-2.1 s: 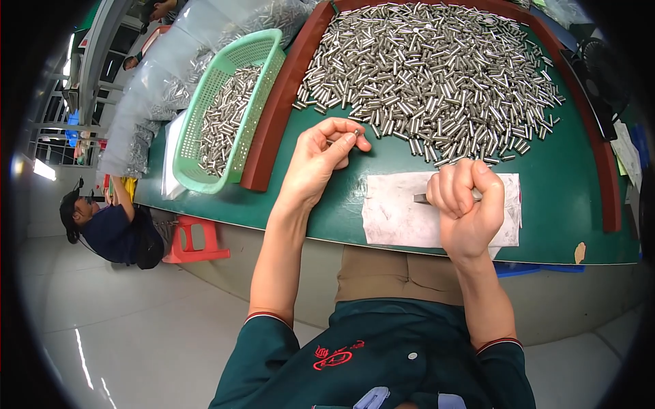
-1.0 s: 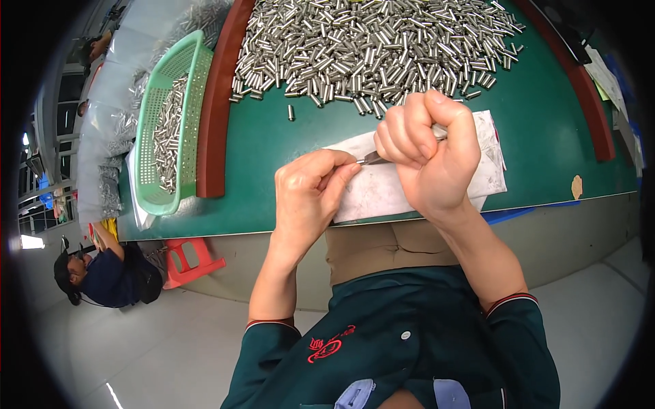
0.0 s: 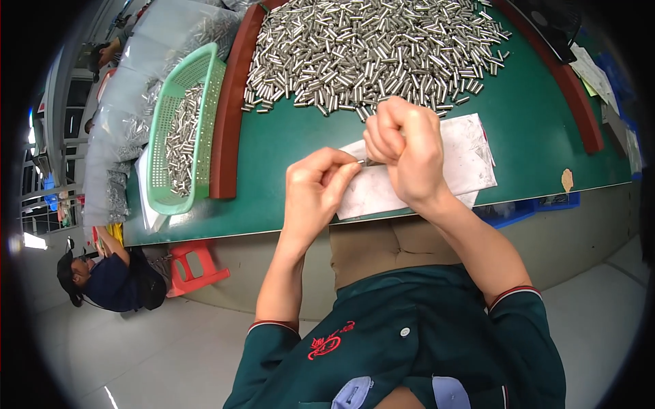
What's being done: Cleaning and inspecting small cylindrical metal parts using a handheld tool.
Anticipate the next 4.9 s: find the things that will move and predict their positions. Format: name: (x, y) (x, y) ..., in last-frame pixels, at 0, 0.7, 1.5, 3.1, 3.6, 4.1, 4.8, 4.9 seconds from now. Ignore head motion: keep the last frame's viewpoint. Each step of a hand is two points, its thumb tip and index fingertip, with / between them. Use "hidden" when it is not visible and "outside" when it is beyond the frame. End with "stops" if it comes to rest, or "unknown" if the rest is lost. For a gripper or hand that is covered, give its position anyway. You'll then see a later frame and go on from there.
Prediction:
small metal cylinder: (361, 163) (291, 154) hidden hidden hidden hidden hidden hidden
small metal cylinder: hidden hidden hidden (298, 115) (307, 120) (360, 161) stops
left hand: (349, 165)/(345, 166) (268, 125)/(300, 145) (307, 120)/(318, 117) (294, 117)/(297, 118) (297, 119)/(310, 118) (353, 168)/(346, 167) stops
right hand: (390, 106)/(402, 149) (404, 106)/(414, 148) stops

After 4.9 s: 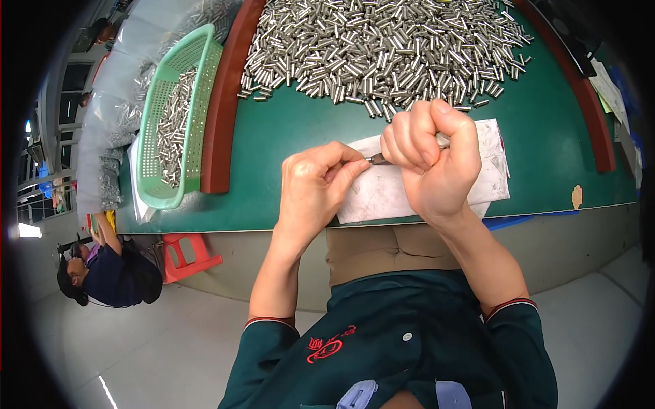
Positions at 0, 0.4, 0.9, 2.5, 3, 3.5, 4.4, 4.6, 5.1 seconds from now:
metal deburring tool: (380, 160) (383, 157) (399, 150) (397, 153) hidden hidden hidden (396, 154) (395, 154)
small metal cylinder: hidden hidden hidden (339, 119) (314, 123) hidden hidden hidden hidden
small metal cylinder: hidden hidden hidden hidden hidden hidden (329, 115) (330, 117) (286, 101)
left hand: (359, 166)/(349, 164) (351, 160)/(346, 160) (311, 101)/(315, 115) (327, 118)/(337, 117) (296, 99)/(313, 116) (333, 98)/(320, 99) (321, 115)/(325, 120) (322, 115)/(328, 122) (274, 94)/(279, 111)
right hand: (430, 107)/(434, 156) (439, 109)/(438, 160) (476, 115)/(463, 165) (452, 114)/(449, 160) unknown

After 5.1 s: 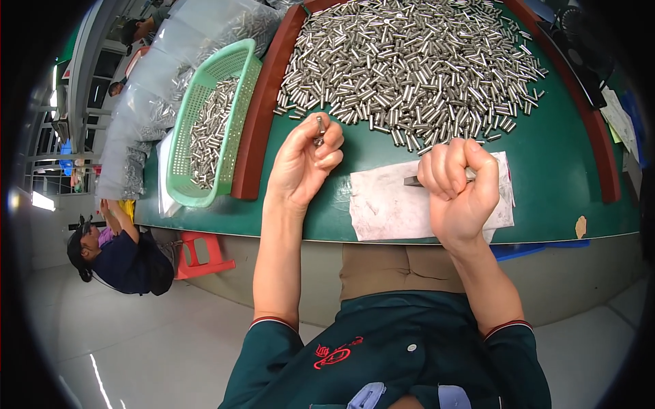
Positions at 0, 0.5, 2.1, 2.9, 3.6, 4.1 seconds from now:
metal deburring tool: (413, 181) hidden hidden (410, 181) (402, 182) (399, 187)
small metal cylinder: hidden hidden (351, 134) (387, 182) stops
left hand: (310, 117)/(313, 132) (358, 123)/(344, 120) (350, 140)/(351, 141) (382, 186)/(377, 181) stops

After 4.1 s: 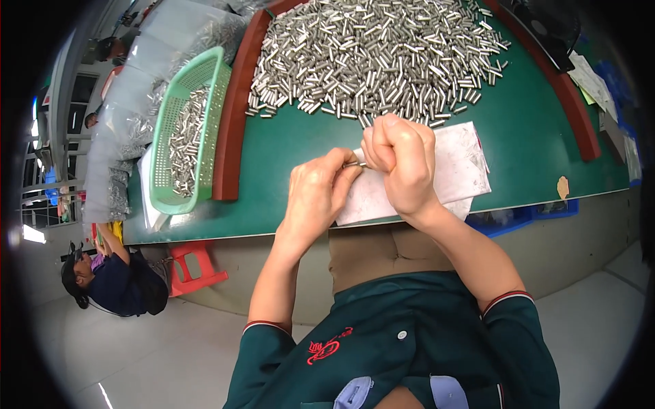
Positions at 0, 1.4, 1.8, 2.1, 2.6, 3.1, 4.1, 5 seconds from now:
small metal cylinder: (356, 164) (329, 139) hidden hidden hidden hidden hidden hidden
handful of metal cylinders: hidden (319, 168) (302, 168) hidden hidden hidden hidden hidden
small metal cylinder: hidden hidden hidden hidden hidden hidden (326, 119) (361, 162)
left hand: (352, 168)/(346, 165) (311, 135)/(338, 140) (287, 140)/(307, 151) (138, 128)/(158, 122) (303, 118)/(300, 113) (322, 119)/(320, 109) (322, 114)/(328, 118) (352, 167)/(349, 160)
right hand: (386, 123)/(393, 162) (399, 120)/(408, 158) (406, 118)/(414, 160) (407, 120)/(413, 161) (403, 124)/(409, 163) unknown

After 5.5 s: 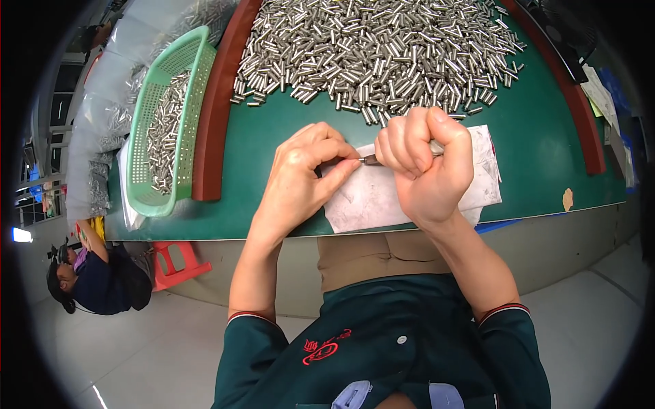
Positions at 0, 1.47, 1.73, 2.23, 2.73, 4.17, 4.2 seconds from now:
small metal cylinder: hidden (306, 95) (322, 101) (311, 107) (297, 105) hidden hidden
left hand: (350, 166)/(346, 159) (305, 104)/(296, 91) (314, 111)/(305, 109) (301, 108)/(312, 103) (291, 99)/(309, 104) (291, 101)/(295, 102) (289, 100)/(290, 102)
right hand: (430, 112)/(426, 163) (404, 113)/(411, 160) stops

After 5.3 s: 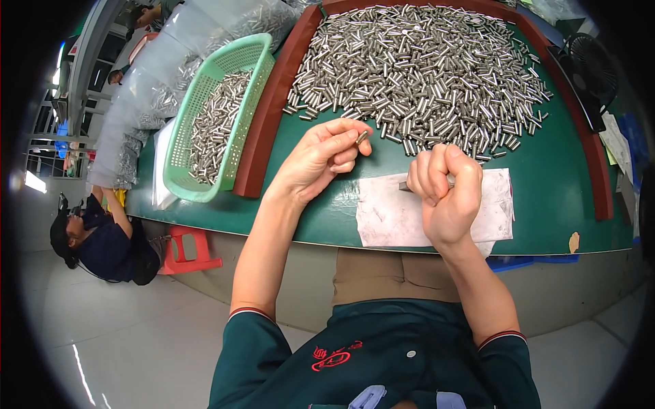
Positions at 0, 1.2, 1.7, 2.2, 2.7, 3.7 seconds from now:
small metal cylinder: hidden (352, 131) (393, 198) (393, 192) (395, 191) (388, 183)
left hand: (352, 130)/(364, 131) (346, 129)/(357, 126) (387, 200)/(382, 193) (385, 194)/(379, 194) (385, 195)/(379, 193) (375, 187)/(371, 188)

